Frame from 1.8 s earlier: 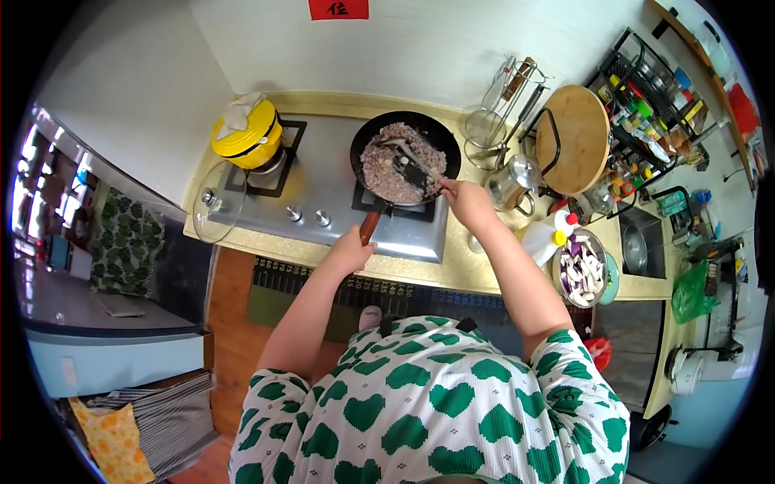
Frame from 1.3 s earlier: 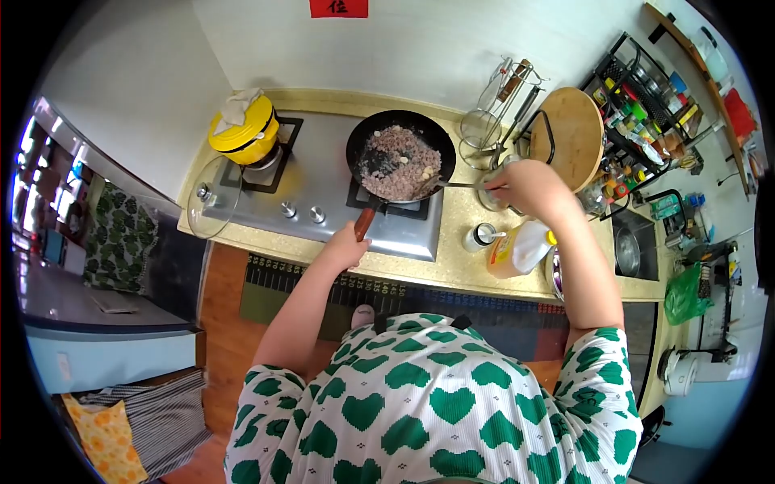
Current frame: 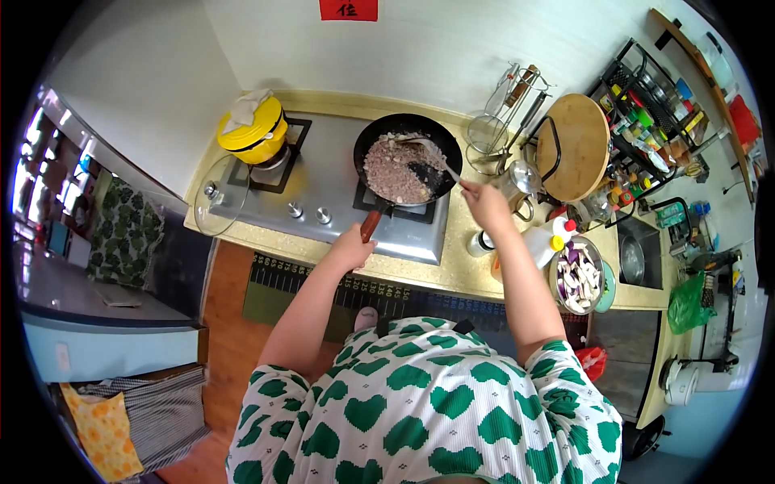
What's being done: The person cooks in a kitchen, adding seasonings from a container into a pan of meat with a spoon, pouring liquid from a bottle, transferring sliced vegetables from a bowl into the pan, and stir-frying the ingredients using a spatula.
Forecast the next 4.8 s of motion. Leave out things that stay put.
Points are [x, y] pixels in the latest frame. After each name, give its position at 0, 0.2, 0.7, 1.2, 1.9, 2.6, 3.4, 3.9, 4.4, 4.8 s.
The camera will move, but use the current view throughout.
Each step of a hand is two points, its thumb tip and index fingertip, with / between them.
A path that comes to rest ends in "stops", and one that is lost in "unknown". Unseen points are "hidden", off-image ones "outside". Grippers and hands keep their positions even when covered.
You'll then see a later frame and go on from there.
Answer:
metal spatula: [446, 167] [424, 177] [467, 188] [428, 174] [459, 204] [467, 216] stops
large translucent plastic jug: [535, 248] [535, 248] [535, 248] [535, 248] [535, 248] [544, 265] [438, 305] [310, 238] [305, 203] [313, 187]
yellow bottle cap: [557, 243] [557, 243] [557, 243] [557, 243] [557, 243] [557, 252] [490, 239] [390, 141] [392, 170] [396, 161]
left hand: [375, 243]/[363, 238] [375, 243]/[363, 237] [376, 243]/[365, 236] [376, 243]/[364, 236] [380, 245]/[354, 226] [547, 271]/[539, 264] [460, 271]/[445, 263] [345, 210]/[331, 209] [345, 185]/[331, 184] [365, 174]/[350, 170]
right hand: [464, 192]/[462, 185] [458, 208]/[455, 198] [512, 201]/[506, 192] [454, 198]/[451, 192] [506, 242]/[509, 227] [549, 246]/[561, 247] [510, 251]/[489, 275] [381, 157]/[367, 125] [389, 179]/[400, 163] [389, 175]/[407, 156]

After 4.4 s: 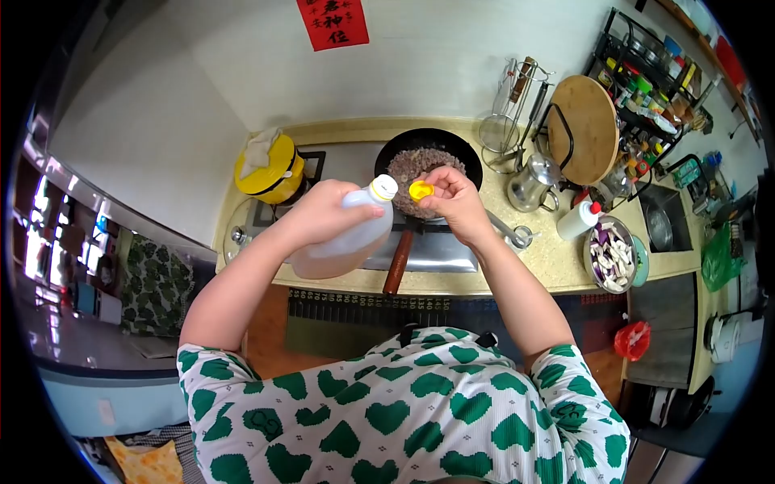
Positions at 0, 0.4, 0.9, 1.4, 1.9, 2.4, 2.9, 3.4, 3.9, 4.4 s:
large translucent plastic jug: [343, 237] [346, 224] [348, 206] [351, 204] [352, 204] [345, 208] [323, 215] [320, 221] [335, 217] [335, 226]
yellow bottle cap: [420, 190] [422, 180] [422, 173] [424, 173] [425, 172] [445, 164] [420, 156] [409, 125] [413, 130] [417, 137]
left hand: [379, 213]/[363, 214] [395, 198]/[379, 197] [398, 190]/[380, 185] [401, 189]/[385, 183] [404, 186]/[387, 180] [382, 175]/[370, 176] [339, 179]/[332, 184] [338, 188]/[329, 195] [354, 187]/[346, 192] [359, 194]/[350, 197]
right hand: [420, 200]/[427, 182] [417, 195]/[431, 173] [417, 185]/[437, 173] [419, 184]/[438, 173] [421, 184]/[440, 172] [445, 173]/[462, 160] [424, 165]/[433, 147] [410, 129]/[408, 116] [443, 116]/[433, 112] [423, 144]/[423, 126]

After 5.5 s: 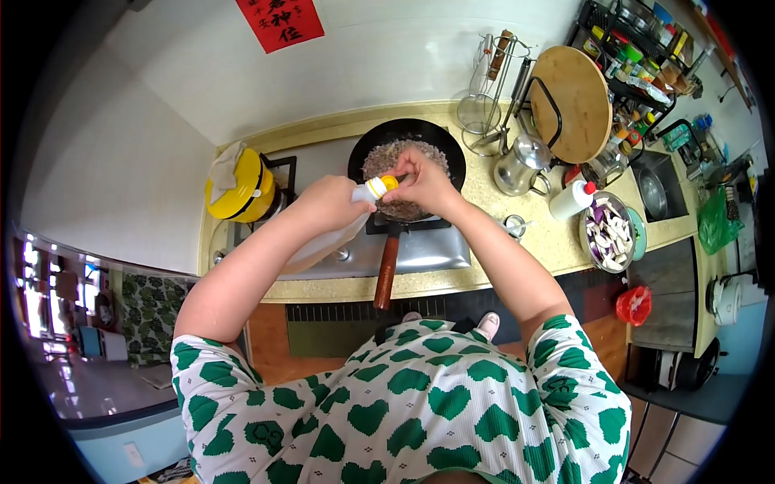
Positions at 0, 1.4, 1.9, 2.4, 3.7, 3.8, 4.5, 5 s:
large translucent plastic jug: [329, 234] [331, 230] [313, 240] [308, 246] [541, 283] [557, 285] [606, 288] [659, 247]
yellow bottle cap: [389, 183] [408, 174] [406, 166] hidden [610, 255] [622, 258] [671, 236] [692, 225]
left hand: [372, 210]/[353, 206] [374, 198]/[355, 197] [335, 205]/[323, 209] [325, 214]/[315, 218] [586, 273]/[566, 269] [599, 275]/[583, 270] [636, 291]/[633, 285] [683, 244]/[675, 237]
right hand: [389, 195]/[399, 171] [405, 186]/[418, 161] [411, 177]/[405, 152] [388, 120]/[377, 114] [611, 277]/[607, 259] [622, 275]/[616, 259] [642, 288]/[647, 274] [686, 229]/[689, 217]

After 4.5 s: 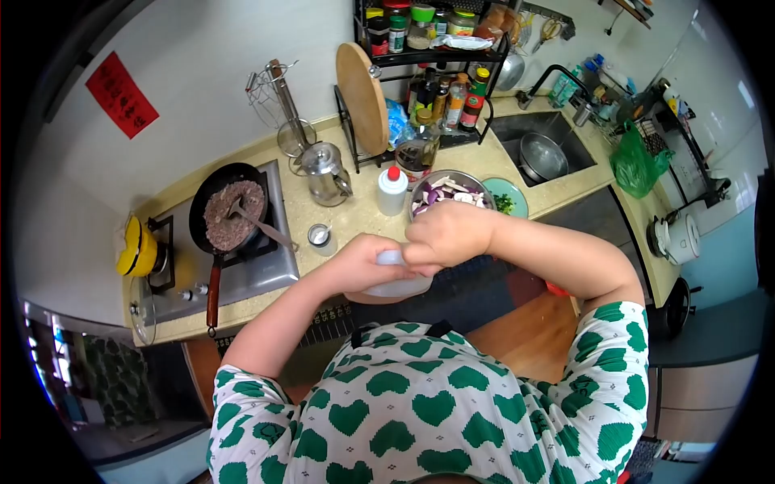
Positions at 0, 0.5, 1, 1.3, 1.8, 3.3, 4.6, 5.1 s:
metal spatula: [260, 225] [260, 225] [260, 225] [260, 225] [260, 225] [260, 225] [229, 228] [222, 222]
large translucent plastic jug: [392, 276] [451, 207] [491, 122] [465, 137] stops
yellow bottle cap: [406, 190] [478, 161] [502, 95] [477, 109] [469, 112] stops
small glass seasoning jar: [321, 238] [321, 238] [321, 238] [321, 238] [321, 238] [317, 239] hidden [248, 245]
left hand: [412, 273]/[413, 266] [474, 192]/[468, 188] [499, 113]/[493, 114] [469, 130]/[460, 130] [472, 157]/[465, 138] [329, 270]/[313, 243] [223, 296]/[220, 286] [225, 297]/[222, 287]
right hand: [419, 267]/[415, 248] [461, 171]/[474, 154] [497, 101]/[498, 93] [475, 113]/[476, 106] [494, 141]/[491, 135] [333, 240]/[311, 226] [243, 234]/[241, 233] [236, 234]/[233, 228]

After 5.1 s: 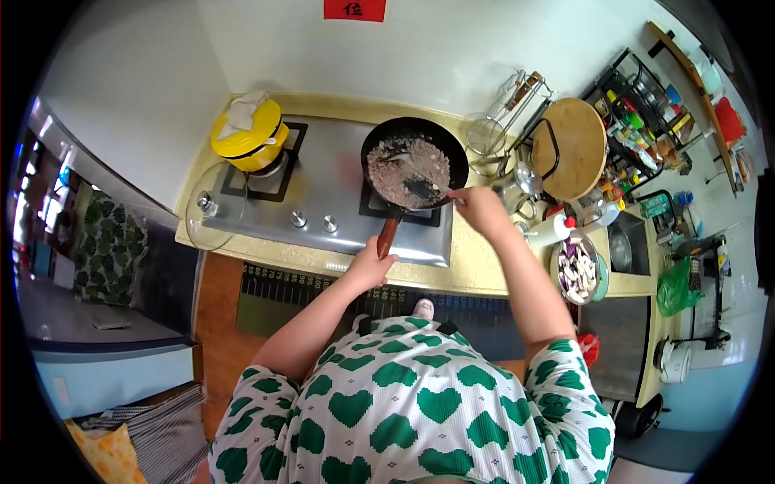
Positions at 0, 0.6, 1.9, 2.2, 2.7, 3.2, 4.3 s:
metal spatula: [426, 178] [438, 172] [432, 177] [482, 182] [437, 147] [484, 181] [475, 197]
right hand: [459, 204]/[451, 195] [468, 194]/[461, 186] [468, 195]/[457, 189] [538, 184]/[518, 179] [475, 167]/[460, 162] [530, 187]/[518, 185] [518, 210]/[510, 202]

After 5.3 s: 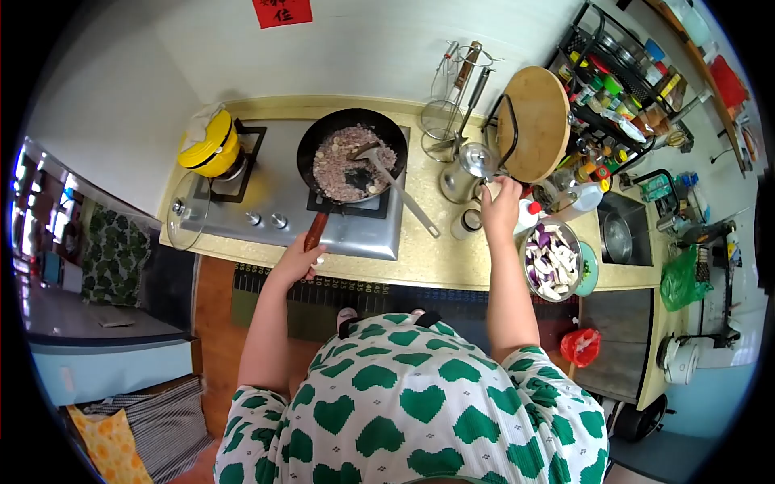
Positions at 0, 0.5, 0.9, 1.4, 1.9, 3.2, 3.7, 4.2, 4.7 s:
metal spatula: [398, 188] [398, 188] [398, 188] [398, 188] [398, 188] [398, 188] [398, 188] [399, 168] [374, 151]
stainless steel oil pot: [467, 173] [469, 170] [469, 171] [451, 153] [426, 145] [468, 170] [459, 173] stops
right hand: [485, 187]/[499, 181] [484, 185]/[486, 193] [491, 181]/[486, 186] [479, 153]/[486, 164] [436, 133]/[454, 137] [493, 176]/[486, 181] [475, 179]/[489, 162] [442, 179]/[438, 176] [395, 170]/[392, 163]

